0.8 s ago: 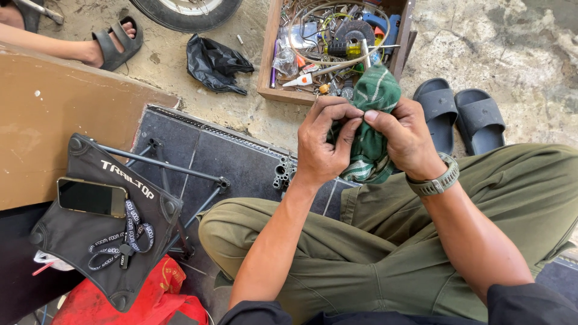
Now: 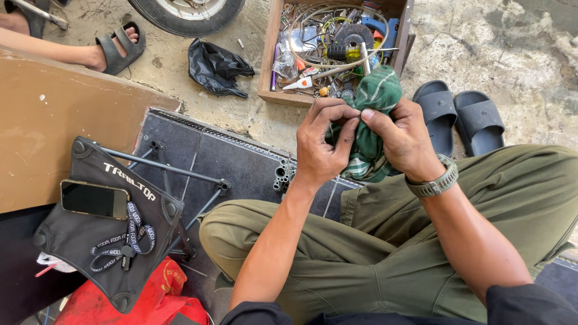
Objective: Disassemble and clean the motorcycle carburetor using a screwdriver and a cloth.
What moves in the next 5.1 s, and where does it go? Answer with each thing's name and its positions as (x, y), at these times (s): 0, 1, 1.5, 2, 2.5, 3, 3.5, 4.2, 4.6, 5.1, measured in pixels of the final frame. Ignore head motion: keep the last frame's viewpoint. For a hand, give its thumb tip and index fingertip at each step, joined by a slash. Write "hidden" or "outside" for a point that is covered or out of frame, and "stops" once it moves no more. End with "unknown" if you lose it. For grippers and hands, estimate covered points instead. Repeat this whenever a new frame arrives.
green plaid cloth: (372, 120) (371, 128) (371, 126) (371, 128) (369, 129) (370, 128) (368, 126) (369, 117) (378, 106) (368, 109)
left hand: (354, 116)/(356, 112) (353, 121)/(353, 119) (353, 119)/(354, 116) (356, 119)/(356, 117) (351, 118)/(352, 114) (357, 120)/(356, 114) (353, 120)/(355, 117) (341, 118)/(343, 115) (338, 117)/(340, 114) (341, 119)/(344, 119)
right hand: (369, 110)/(364, 106) (365, 109)/(358, 111) (365, 111)/(361, 110) (367, 109)/(361, 108) (360, 114)/(353, 109) (366, 110)/(357, 111) (362, 114)/(353, 112) (356, 115)/(349, 110) (339, 121)/(353, 128) (355, 126)/(349, 118)

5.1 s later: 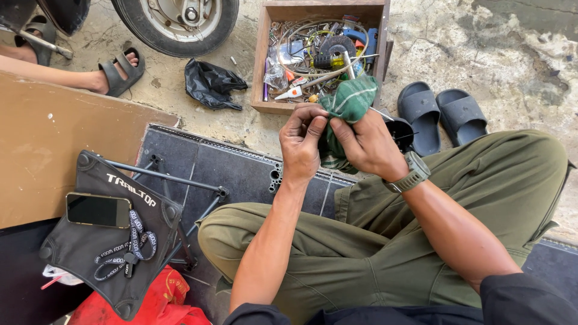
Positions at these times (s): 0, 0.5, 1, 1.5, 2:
right hand: (337, 122)/(332, 116) (325, 118)/(327, 105) (331, 123)/(336, 111) (330, 120)/(337, 117) (361, 102)/(349, 109)

